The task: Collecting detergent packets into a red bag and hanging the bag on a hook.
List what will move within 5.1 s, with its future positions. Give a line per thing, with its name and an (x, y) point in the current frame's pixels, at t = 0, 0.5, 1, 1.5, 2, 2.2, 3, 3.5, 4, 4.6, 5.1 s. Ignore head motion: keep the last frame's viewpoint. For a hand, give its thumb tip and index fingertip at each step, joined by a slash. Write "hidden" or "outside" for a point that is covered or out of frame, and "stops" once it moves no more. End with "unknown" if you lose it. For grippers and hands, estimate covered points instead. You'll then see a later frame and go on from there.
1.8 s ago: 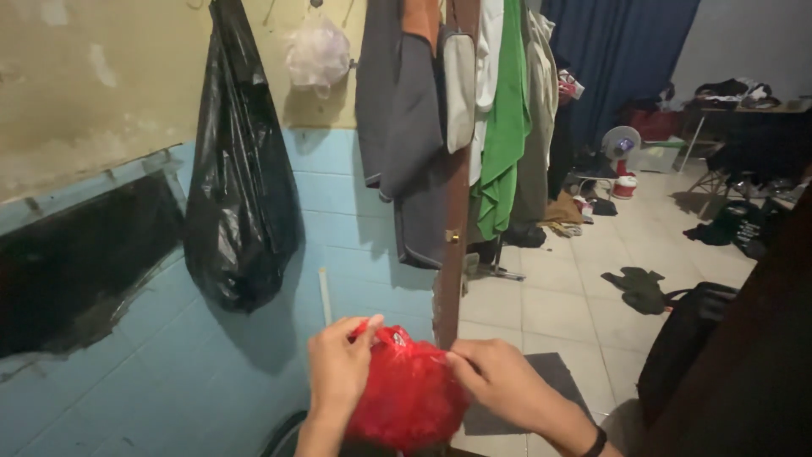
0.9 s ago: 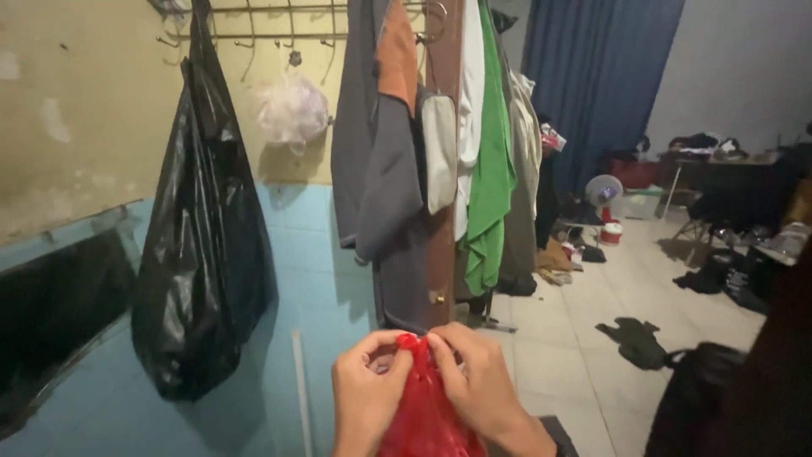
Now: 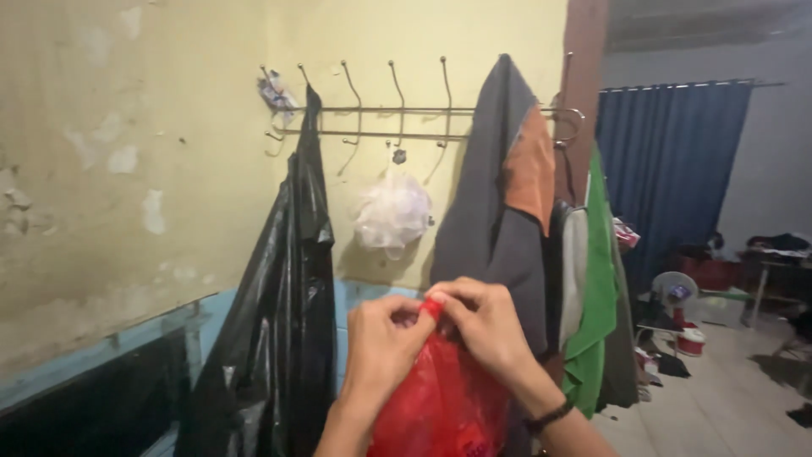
red plastic bag of detergent packets: (438, 400) (407, 353) (405, 328) (399, 332) (397, 329) (406, 327) (407, 333) (401, 327) (402, 337) stops
left hand: (432, 307)/(423, 308) (402, 255)/(397, 256) (396, 241)/(390, 236) (392, 233)/(395, 243) (383, 235)/(389, 246) (388, 240)/(394, 244) (391, 239)/(395, 250) (390, 250)/(393, 257) (390, 255)/(395, 251) (371, 248)/(379, 245) (396, 266)/(396, 265)
right hand: (439, 297)/(430, 302) (410, 276)/(405, 260) (411, 244)/(407, 241) (406, 241)/(406, 237) (399, 234)/(397, 234) (403, 238)/(400, 234) (404, 234)/(398, 224) (406, 241)/(408, 225) (405, 244)/(412, 234) (394, 239)/(392, 242) (394, 249)/(403, 247)

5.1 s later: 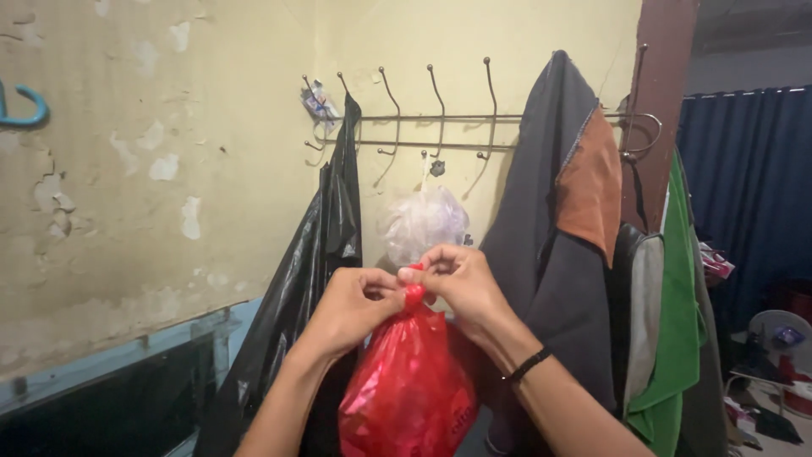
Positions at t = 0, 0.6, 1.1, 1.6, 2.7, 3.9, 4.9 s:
red plastic bag of detergent packets: (409, 387) (395, 351) (418, 299) (404, 284) (426, 287) (400, 299) (402, 299)
left hand: (408, 297)/(408, 294) (389, 234)/(392, 249) (426, 176)/(413, 189) (414, 161)/(405, 159) (427, 170)/(432, 169) (398, 183)/(398, 158) (385, 211)/(381, 185)
right hand: (406, 275)/(418, 273) (400, 241)/(400, 240) (432, 184)/(433, 171) (429, 157)/(421, 156) (439, 157)/(448, 168) (422, 180)/(426, 171) (430, 210)/(428, 191)

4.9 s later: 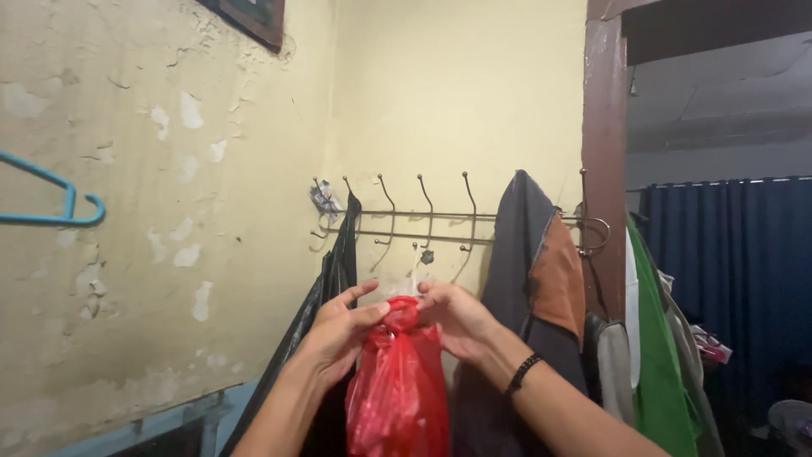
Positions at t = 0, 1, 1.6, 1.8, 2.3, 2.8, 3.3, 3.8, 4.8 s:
red plastic bag of detergent packets: (398, 394) (389, 412) (378, 407) (387, 411) (385, 379) (407, 330) (396, 312) (393, 320) (383, 345)
left hand: (382, 308)/(377, 283) (399, 332)/(396, 310) (383, 312)/(378, 300) (381, 313)/(388, 325) (393, 260)/(393, 271) (407, 220)/(403, 231) (405, 217)/(402, 219) (395, 224)/(391, 225) (379, 253)/(379, 251)
right hand: (422, 307)/(420, 289) (401, 320)/(401, 304) (402, 325)/(399, 301) (406, 311)/(406, 298) (406, 257)/(419, 254) (411, 218)/(413, 215) (407, 214)/(416, 214) (404, 224)/(406, 221) (386, 251)/(394, 249)

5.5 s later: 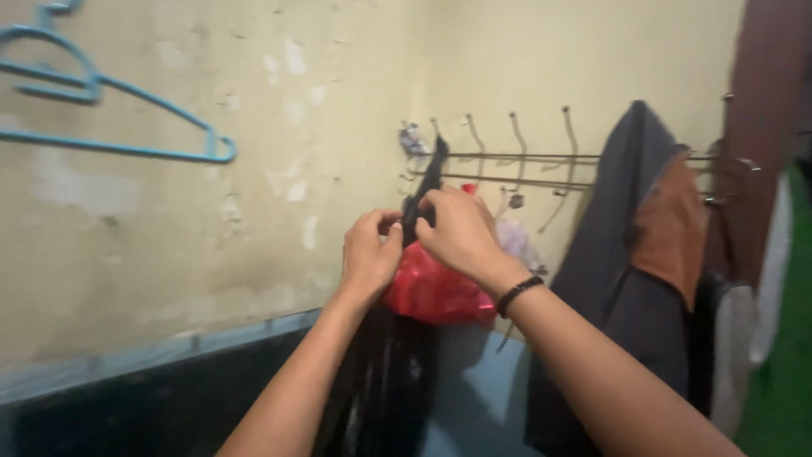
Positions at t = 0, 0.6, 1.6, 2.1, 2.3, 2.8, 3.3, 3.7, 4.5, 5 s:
left hand: (396, 225)/(396, 214) outside/(177, 449) unknown
right hand: (421, 221)/(427, 208) (252, 452)/(252, 425) unknown

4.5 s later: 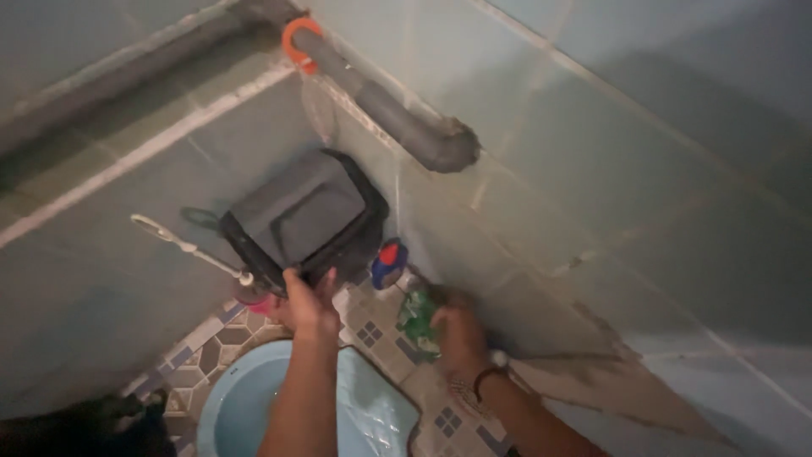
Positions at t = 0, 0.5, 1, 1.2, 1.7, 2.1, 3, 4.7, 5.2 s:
green refill pouch: (420, 320) (400, 368) (407, 354) (411, 351) (429, 350) (440, 314) (448, 281) hidden hidden
blue bottle with white cap: (495, 361) (486, 364) (482, 340) (467, 312) (412, 285) (414, 281) (400, 263) hidden hidden
left hand: (295, 267)/(280, 271) (495, 361)/(483, 338) (477, 338)/(477, 336) (457, 315)/(456, 311) (412, 295)/(404, 288) (416, 293)/(394, 268) (452, 318)/(441, 294) unknown
right hand: (443, 336)/(437, 323) (443, 372)/(460, 355) (453, 437)/(455, 418) (452, 424)/(448, 404) (460, 360)/(453, 361) (468, 322)/(464, 324) (486, 366)/(489, 334) outside outside

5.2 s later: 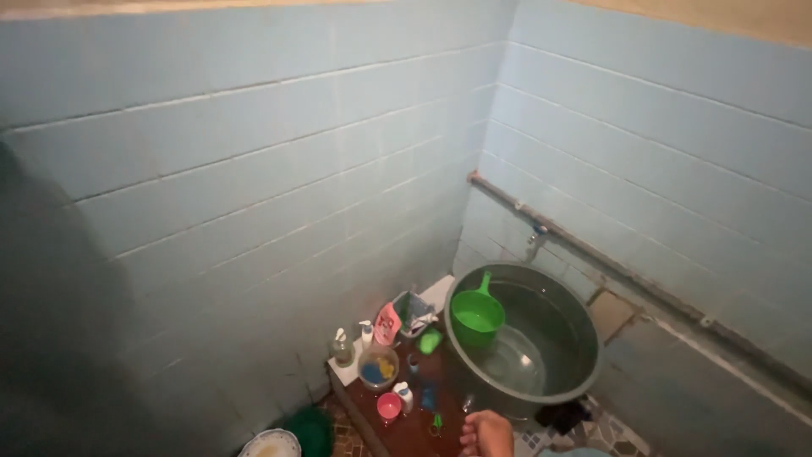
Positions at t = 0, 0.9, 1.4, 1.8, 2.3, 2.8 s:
right hand: (476, 419)/(468, 419) (472, 396)/(466, 394) (484, 390)/(476, 390) (484, 392)/(477, 392) (461, 367)/(455, 365) (445, 358)/(438, 359)

